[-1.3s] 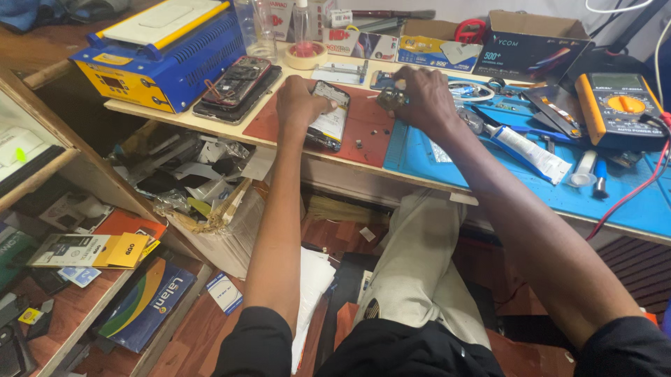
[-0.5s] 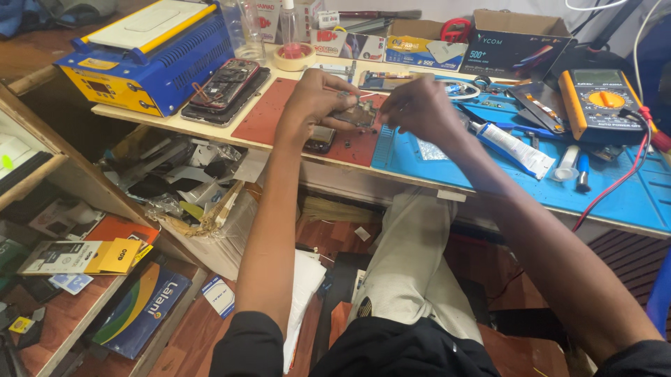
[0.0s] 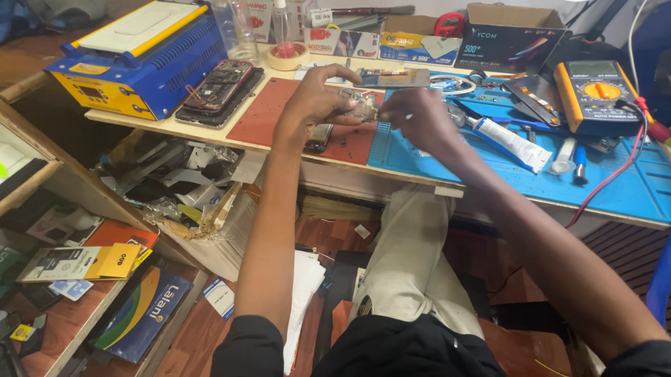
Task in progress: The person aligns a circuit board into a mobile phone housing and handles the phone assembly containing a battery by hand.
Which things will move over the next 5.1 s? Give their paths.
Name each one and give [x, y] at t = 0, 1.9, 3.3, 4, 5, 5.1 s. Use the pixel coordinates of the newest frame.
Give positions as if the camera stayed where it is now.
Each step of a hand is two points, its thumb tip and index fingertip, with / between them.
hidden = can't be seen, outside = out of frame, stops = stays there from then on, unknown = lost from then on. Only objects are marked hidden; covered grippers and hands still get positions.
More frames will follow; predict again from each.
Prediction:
small phone circuit board: [361, 106] [441, 131] [435, 112] stops
left hand: [351, 101]/[358, 84] [445, 115]/[444, 117] [439, 128]/[437, 88] [443, 136]/[445, 86] stops
right hand: [389, 115]/[386, 112] outside [464, 134]/[461, 127] [459, 135]/[458, 124] stops

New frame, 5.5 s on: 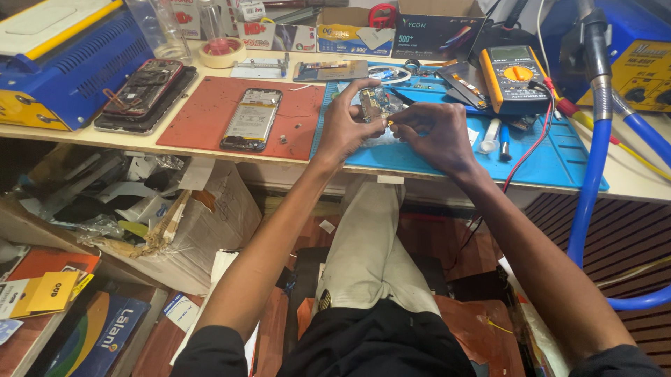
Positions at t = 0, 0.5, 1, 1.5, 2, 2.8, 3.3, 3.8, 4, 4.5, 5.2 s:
small phone circuit board: [379, 105] [376, 105] [375, 105] [374, 106] [374, 106] [372, 105] [273, 82] [283, 92] [318, 100] [390, 120] [394, 125]
small square camera module: [283, 139] [283, 139] [283, 139] [283, 139] [283, 139] [283, 139] [312, 129] [343, 118] [355, 113] [408, 108] [394, 115]
left hand: [384, 125]/[380, 81] [381, 129]/[381, 79] [381, 128]/[379, 80] [380, 130]/[380, 81] [380, 125]/[378, 83] [383, 122]/[376, 80] [277, 90]/[277, 53] [282, 100]/[277, 63] [318, 106]/[319, 78] [389, 123]/[380, 111] [387, 123]/[392, 116]
right hand: [395, 127]/[392, 116] [400, 122]/[396, 110] [396, 127]/[391, 115] [394, 127]/[389, 117] [393, 128]/[387, 120] [387, 124]/[385, 106] [305, 135]/[300, 121] [306, 129]/[301, 120] [360, 117]/[357, 106] [412, 110]/[414, 99] [401, 120]/[399, 110]

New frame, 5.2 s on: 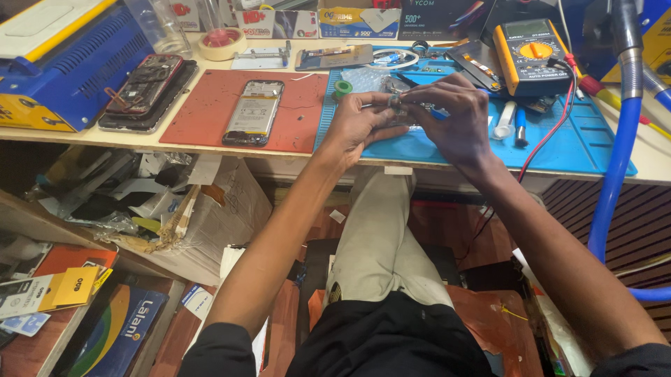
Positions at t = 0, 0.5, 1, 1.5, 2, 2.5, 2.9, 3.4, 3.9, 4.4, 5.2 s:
small phone circuit board: [401, 112] [402, 114] [401, 114] [401, 117] [402, 116] [407, 112] [410, 110] [269, 97] [286, 105] [376, 111] [400, 111]
tiny dark camera module: [300, 117] [300, 117] [300, 117] [300, 117] [300, 117] [300, 117] [300, 117] [300, 117] [345, 109] [401, 98] [405, 109]
left hand: [393, 110]/[399, 103] [390, 106]/[397, 106] [391, 107]/[395, 106] [393, 104]/[398, 107] [391, 104]/[395, 105] [398, 112]/[401, 96] [400, 113]/[408, 86] [260, 90]/[270, 76] [277, 99]/[282, 83] [364, 113]/[362, 94] [388, 111]/[389, 100]
right hand: [407, 107]/[405, 96] [404, 110]/[401, 100] [403, 110]/[402, 101] [406, 112]/[405, 100] [407, 111]/[408, 94] [411, 105]/[413, 92] [414, 90]/[412, 81] [309, 113]/[303, 104] [310, 113]/[304, 108] [404, 100]/[404, 90] [409, 107]/[412, 98]

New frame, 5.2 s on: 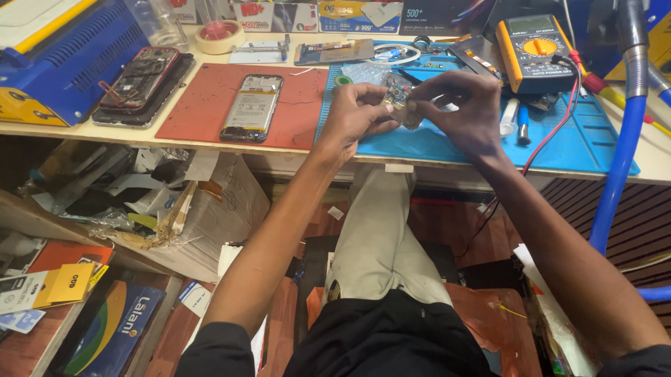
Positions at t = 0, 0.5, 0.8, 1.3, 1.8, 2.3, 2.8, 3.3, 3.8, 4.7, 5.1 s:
left hand: [391, 107]/[392, 96] [395, 108]/[397, 103] [397, 104]/[399, 105] [400, 102]/[402, 105] stops

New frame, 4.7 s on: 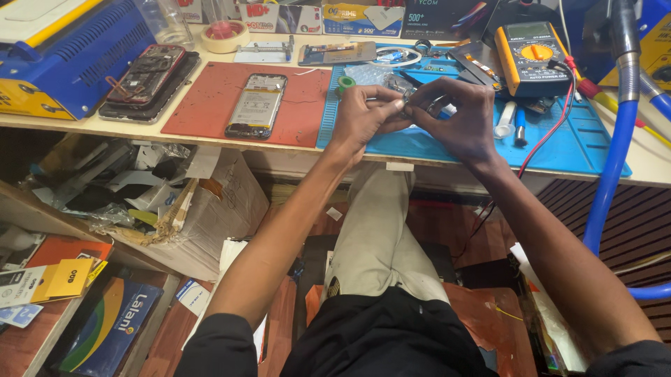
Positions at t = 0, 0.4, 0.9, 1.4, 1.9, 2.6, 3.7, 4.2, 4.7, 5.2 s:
small phone circuit board: [405, 111] [404, 110] [407, 112] [404, 115] [362, 94] [269, 105] [381, 106] [400, 104] [401, 105] [394, 99]
left hand: [400, 103]/[404, 99] [398, 110]/[403, 104] [398, 108]/[402, 103] [402, 102]/[402, 105] [347, 73]/[346, 70] [257, 85]/[260, 84] [366, 94]/[371, 89] [381, 99]/[390, 85] [385, 107]/[390, 86] [382, 92]/[388, 77]
right hand: [410, 107]/[414, 98] [409, 108]/[418, 100] [409, 108]/[421, 100] [407, 112]/[416, 102] [389, 100]/[389, 91] [299, 129]/[287, 125] [395, 88]/[392, 90] [413, 88]/[409, 91] [412, 90]/[411, 88] [408, 96]/[405, 93]

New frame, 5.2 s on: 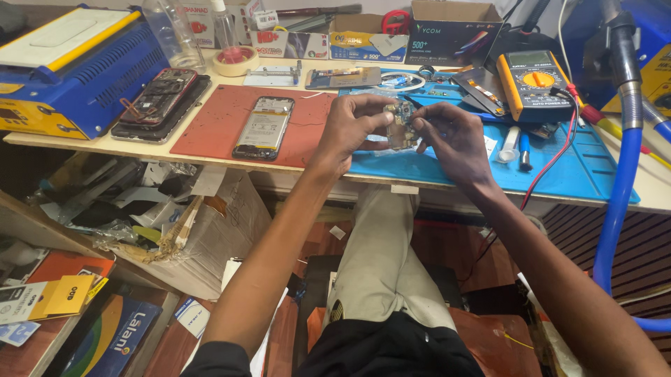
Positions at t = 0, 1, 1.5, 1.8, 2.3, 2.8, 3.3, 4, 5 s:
left hand: [390, 118]/[396, 104] [403, 135]/[405, 103] [404, 136]/[407, 101] [404, 137]/[406, 102] [402, 140]/[406, 104] [401, 141]/[404, 104] [400, 139]/[404, 103] [403, 138]/[406, 100] [404, 134]/[410, 103]
right hand: [415, 122]/[412, 118] [414, 122]/[414, 118] [413, 122]/[416, 115] [413, 121]/[417, 116] [411, 124]/[415, 119] [410, 125]/[415, 120] [411, 124]/[415, 118] [412, 121]/[415, 115] [418, 125]/[429, 110]

